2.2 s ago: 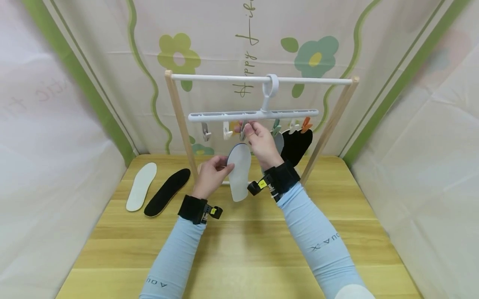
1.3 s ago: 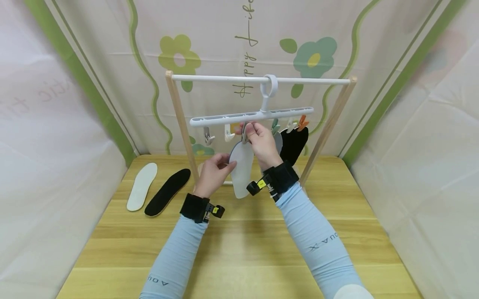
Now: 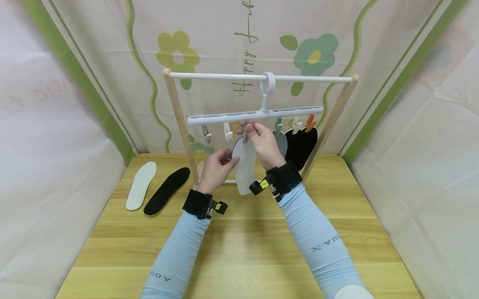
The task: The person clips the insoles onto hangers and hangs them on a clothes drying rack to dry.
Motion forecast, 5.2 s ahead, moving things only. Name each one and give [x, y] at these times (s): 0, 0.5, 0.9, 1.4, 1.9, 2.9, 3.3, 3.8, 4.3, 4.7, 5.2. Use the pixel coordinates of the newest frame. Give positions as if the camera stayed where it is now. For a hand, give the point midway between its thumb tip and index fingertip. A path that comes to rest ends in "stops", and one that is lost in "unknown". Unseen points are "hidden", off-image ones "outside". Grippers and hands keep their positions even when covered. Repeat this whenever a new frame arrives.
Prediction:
white insole with blue edge: [244, 164] [243, 159] [242, 157] stops
left hand: [238, 156] [236, 154] [236, 154] [235, 153] [235, 153] [231, 161] [221, 174] [208, 191] [182, 207] [166, 214] [165, 204]
right hand: [243, 125] [241, 123] [244, 124] [246, 124] [252, 127] [290, 161] [302, 178] [306, 201] [313, 212] [315, 219] [316, 221]

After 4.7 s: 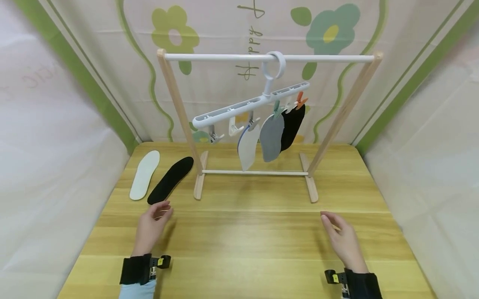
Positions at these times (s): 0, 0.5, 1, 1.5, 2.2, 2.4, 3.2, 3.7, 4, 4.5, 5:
black insole with white edge: [171, 180] [171, 180] [171, 180] [171, 180] [176, 177] [175, 180] [171, 187] [173, 186] [176, 187] [184, 195] [200, 204]
left hand: [169, 208] [167, 198] [169, 174] [173, 162] [176, 167] [176, 167] [170, 169] [167, 171] [167, 178] [173, 190] [192, 198]
right hand: [325, 215] [325, 218] [325, 220] [327, 222] [330, 225] [330, 226] [329, 226] [325, 225] [324, 225] [321, 224] [319, 224]

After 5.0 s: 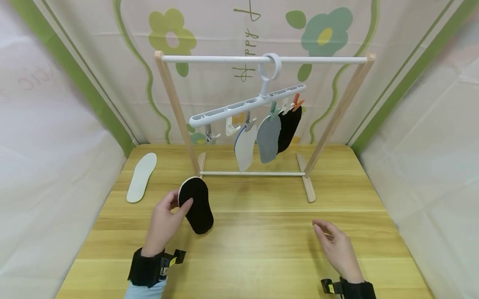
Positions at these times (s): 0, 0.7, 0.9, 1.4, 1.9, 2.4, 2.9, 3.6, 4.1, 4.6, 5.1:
black insole with white edge: [197, 205] [206, 207] [207, 207] [208, 206] [209, 207] [211, 201] [214, 193] [214, 186] [214, 183] [216, 179] [219, 177]
left hand: [188, 199] [199, 201] [200, 202] [201, 202] [203, 201] [205, 195] [209, 187] [209, 179] [210, 176] [213, 171] [216, 167]
right hand: [316, 225] [309, 225] [306, 225] [301, 220] [290, 205] [277, 181] [262, 152] [239, 129] [233, 122] [230, 121] [227, 124]

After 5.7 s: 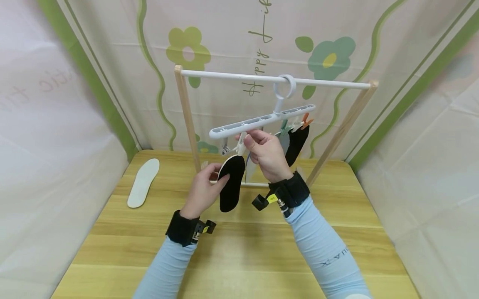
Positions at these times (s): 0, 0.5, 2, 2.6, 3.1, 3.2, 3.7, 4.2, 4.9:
black insole with white edge: [231, 183] [235, 181] [240, 178] [240, 175] [239, 173] [240, 171] [239, 168] [238, 165] [239, 164]
left hand: [228, 173] [232, 172] [237, 168] [237, 163] [236, 164] [235, 164] [234, 162] [231, 161] [230, 164]
right hand: [242, 135] [242, 133] [243, 134] [243, 134] [251, 137] [255, 140] [282, 168] [297, 192] [309, 201]

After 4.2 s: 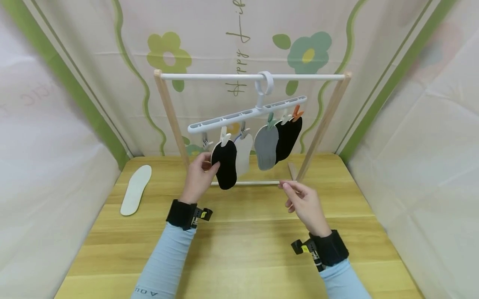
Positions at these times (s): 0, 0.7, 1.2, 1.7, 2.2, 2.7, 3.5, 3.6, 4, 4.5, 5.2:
cream white insole: [135, 190] [135, 190] [135, 190] [135, 190] [135, 190] [135, 190] [135, 190] [135, 190] [135, 190] [143, 176] [141, 178]
left hand: [217, 160] [216, 163] [205, 174] [182, 200] [161, 216] [149, 213] [131, 173] stops
right hand: [282, 186] [296, 194] [304, 197] [309, 204] [319, 216] [327, 225] [327, 231] [327, 231] [326, 231] [325, 235] [324, 235]

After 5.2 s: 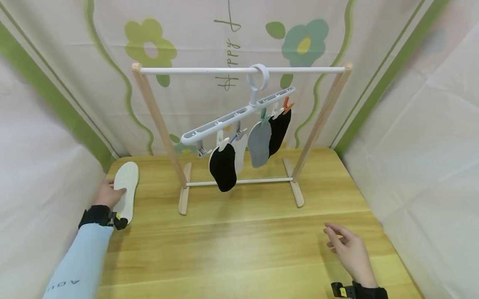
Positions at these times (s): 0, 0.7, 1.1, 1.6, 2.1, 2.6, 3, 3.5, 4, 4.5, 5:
cream white insole: [126, 191] [129, 197] [136, 205] [156, 210] [172, 210] [184, 208] [189, 208] [188, 207] [189, 204] stops
left hand: [115, 186] [121, 189] [130, 197] [149, 203] [164, 205] [178, 207] [182, 208] [183, 206] [185, 203] [187, 200] [189, 198]
right hand: [328, 227] [324, 225] [323, 227] [322, 226] [319, 226] [316, 222] [312, 218] [301, 207] [279, 193] [255, 173] [230, 156]

